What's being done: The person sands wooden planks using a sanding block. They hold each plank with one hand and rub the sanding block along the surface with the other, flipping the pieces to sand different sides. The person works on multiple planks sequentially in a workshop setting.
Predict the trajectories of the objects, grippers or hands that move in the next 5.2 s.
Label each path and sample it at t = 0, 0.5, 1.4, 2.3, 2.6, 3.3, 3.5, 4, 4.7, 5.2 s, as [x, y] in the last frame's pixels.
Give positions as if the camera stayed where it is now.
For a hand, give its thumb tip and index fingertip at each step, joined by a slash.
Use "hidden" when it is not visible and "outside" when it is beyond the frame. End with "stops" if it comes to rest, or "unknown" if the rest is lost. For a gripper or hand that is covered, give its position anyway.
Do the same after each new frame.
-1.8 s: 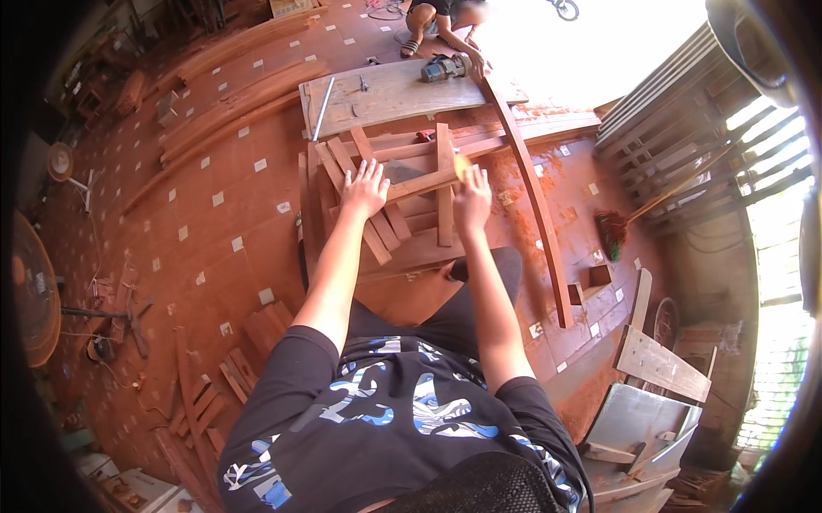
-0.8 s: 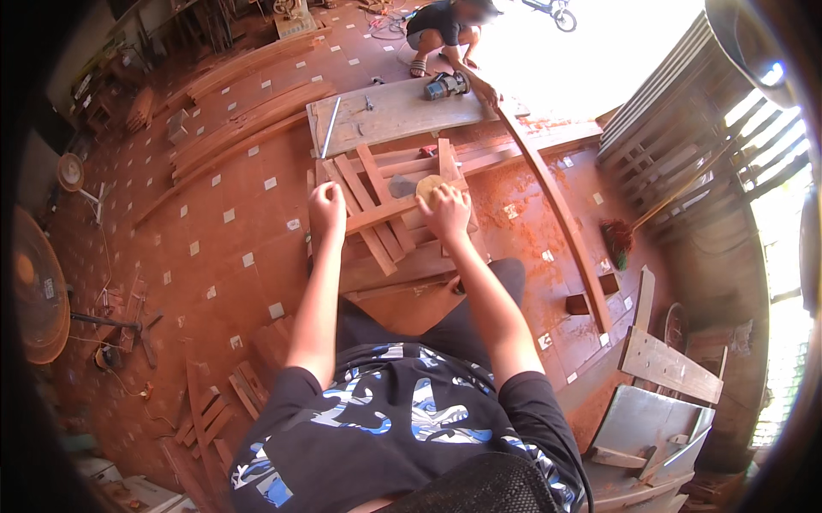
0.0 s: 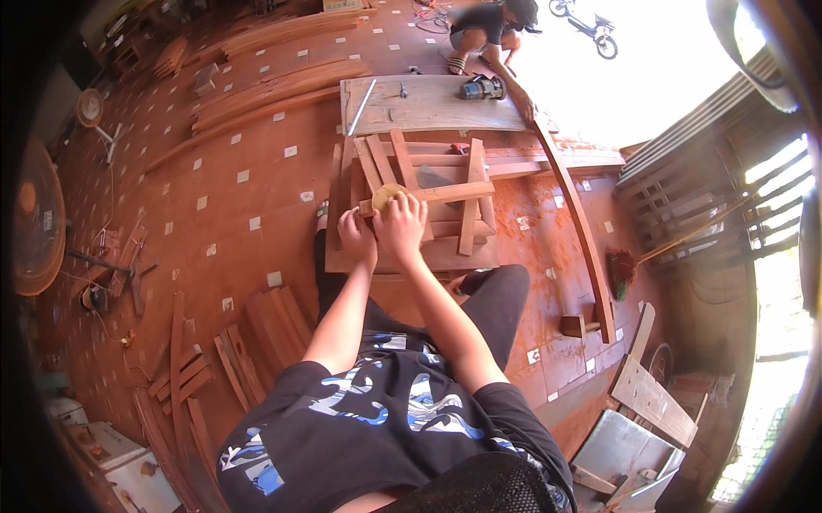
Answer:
round yellow sanding disc: [389, 200] [460, 190] [381, 201] [424, 191] [427, 184] [427, 188] [420, 195] [411, 202] [405, 208] [440, 200]
left hand: [358, 212]/[355, 207] [360, 225]/[351, 215] [348, 203]/[359, 202] [364, 214]/[356, 206] [367, 212]/[366, 215] [384, 222]/[381, 229] [397, 226]/[385, 221] [389, 218]/[381, 218] [374, 214]/[381, 216] [374, 213]/[384, 213]
right hand: [377, 210]/[391, 198] [445, 198]/[464, 189] [377, 221]/[383, 197] [424, 218]/[428, 194] [428, 210]/[431, 200] [419, 210]/[430, 198] [416, 216]/[422, 204] [404, 224]/[420, 207] [412, 229]/[407, 209] [441, 223]/[442, 203]

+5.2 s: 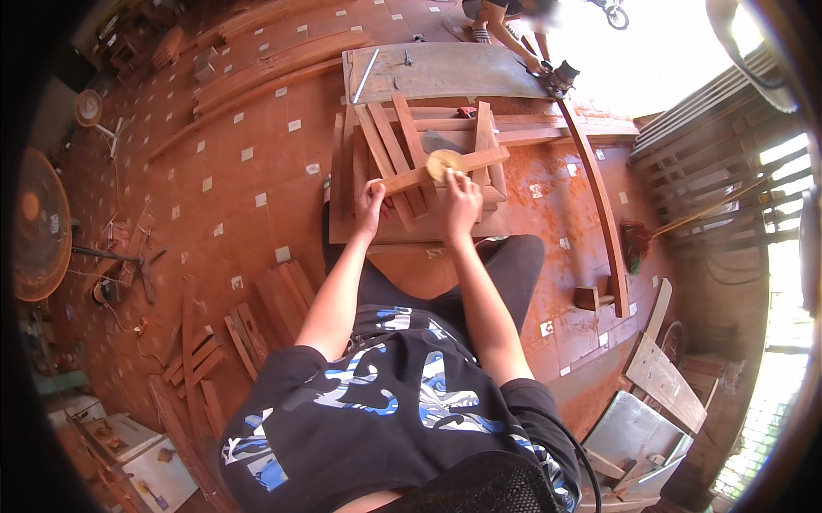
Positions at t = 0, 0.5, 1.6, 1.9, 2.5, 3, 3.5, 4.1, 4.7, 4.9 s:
round yellow sanding disc: [444, 165] [451, 168] [463, 159] [451, 157] [490, 151] [412, 168] [391, 180] [464, 153] [408, 184] [460, 158]
left hand: [376, 182]/[387, 181] [369, 183]/[382, 183] [374, 185]/[381, 183] [362, 181]/[381, 181] [378, 185]/[381, 183] [358, 179]/[379, 181] [364, 181]/[381, 181] [386, 188]/[388, 184] [368, 180]/[383, 184] [381, 182]/[384, 183]
right hand: [446, 189]/[447, 169] [454, 181]/[451, 169] [457, 174]/[459, 182] [456, 183]/[458, 184] [490, 165]/[490, 174] [414, 197]/[418, 195] [404, 194]/[405, 180] [471, 164]/[477, 146] [421, 198]/[422, 168] [470, 173]/[475, 147]

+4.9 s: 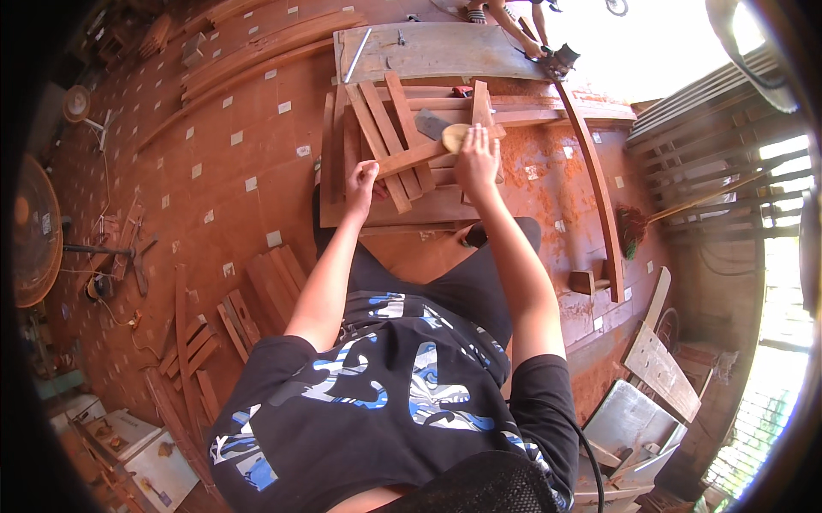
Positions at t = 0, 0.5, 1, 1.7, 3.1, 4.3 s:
round yellow sanding disc: [457, 139] [402, 166] [457, 140] [449, 147] [461, 133] [445, 149]
short wooden plank: [437, 149] [436, 149] [436, 149] [434, 151] [437, 152] [435, 183]
left hand: [375, 163]/[378, 164] [370, 165]/[376, 166] [370, 162]/[377, 165] [364, 161]/[375, 171] [369, 163]/[380, 174] [405, 207]/[401, 238]
right hand: [467, 154]/[473, 127] [414, 180]/[420, 152] [464, 150]/[476, 131] [455, 156]/[465, 135] [469, 158]/[469, 136] [445, 170]/[450, 146]

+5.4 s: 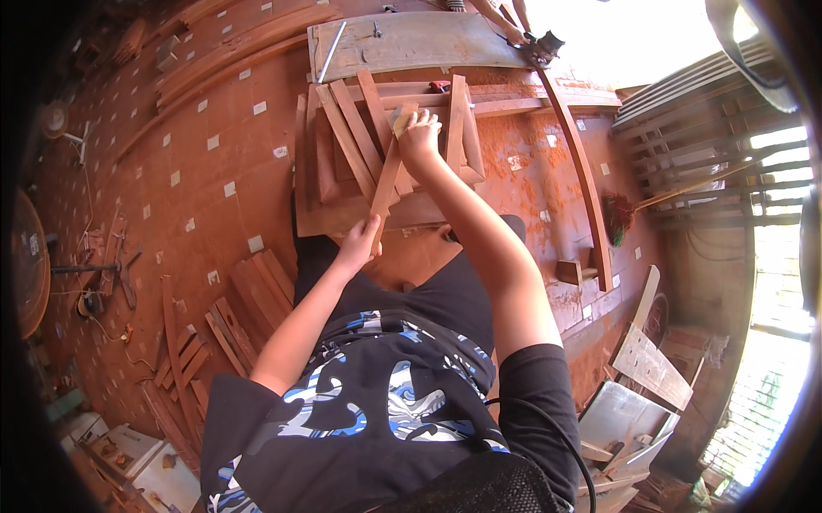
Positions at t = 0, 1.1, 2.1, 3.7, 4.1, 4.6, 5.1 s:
round yellow sanding disc: [403, 122] [403, 108] [407, 103] [414, 138] [387, 214] [407, 145] [381, 236]
right hand: [405, 139]/[413, 112] [402, 127]/[407, 113] [408, 118]/[418, 102] [410, 158]/[413, 137] [380, 234]/[388, 207] [400, 172]/[408, 144] [379, 255]/[381, 225]

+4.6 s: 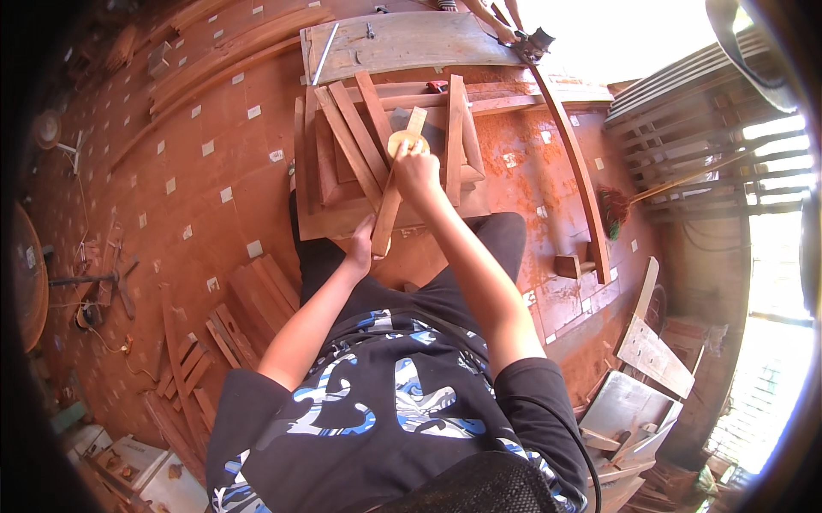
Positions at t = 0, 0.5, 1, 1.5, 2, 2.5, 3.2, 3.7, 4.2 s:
round yellow sanding disc: [407, 146] [385, 237] [411, 144] [387, 225] [382, 223] [381, 219] [363, 233] [366, 239] [366, 231]
left hand: [371, 213]/[387, 224] [371, 219]/[385, 219] [371, 216]/[382, 224] [368, 220]/[383, 212] [365, 219]/[384, 217] [366, 215]/[386, 212] [352, 218]/[374, 207] [355, 215]/[381, 213] [350, 216]/[374, 211]
right hand: [401, 173]/[408, 145] [383, 257]/[385, 226] [404, 167]/[407, 137] [381, 253]/[381, 222] [378, 258]/[374, 233] [375, 250]/[377, 215] [366, 253]/[364, 222] [368, 263]/[364, 229] [374, 257]/[365, 221]

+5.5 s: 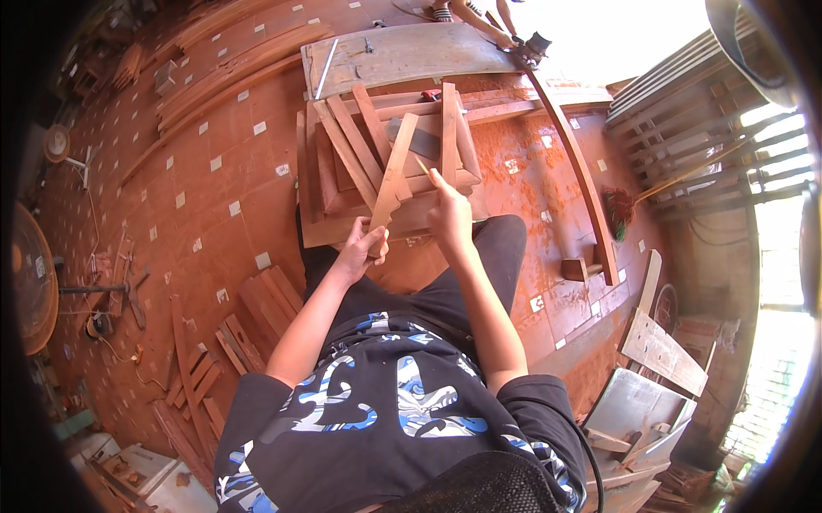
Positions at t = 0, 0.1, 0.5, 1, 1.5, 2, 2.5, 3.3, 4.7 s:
round yellow sanding disc: [424, 168] [409, 178] [372, 227] [385, 203] [389, 201] hidden hidden hidden [445, 198]
short wooden plank: [389, 185] [390, 187] [392, 182] [394, 184] [395, 181] [388, 181] [391, 176] [380, 145] [379, 146]
left hand: [383, 227]/[378, 224] [381, 226]/[377, 225] [359, 220]/[380, 224] [365, 221]/[381, 223] [364, 222]/[379, 223] [364, 220]/[380, 231] [369, 220]/[385, 234] [361, 178]/[350, 176] [388, 158]/[384, 129]
right hand: [438, 199]/[432, 169] [424, 204]/[419, 174] [384, 258]/[375, 224] [386, 233]/[385, 201] [378, 244]/[383, 227] [377, 204]/[383, 180] [366, 197]/[388, 165] [359, 165]/[376, 136] [457, 185]/[458, 184]

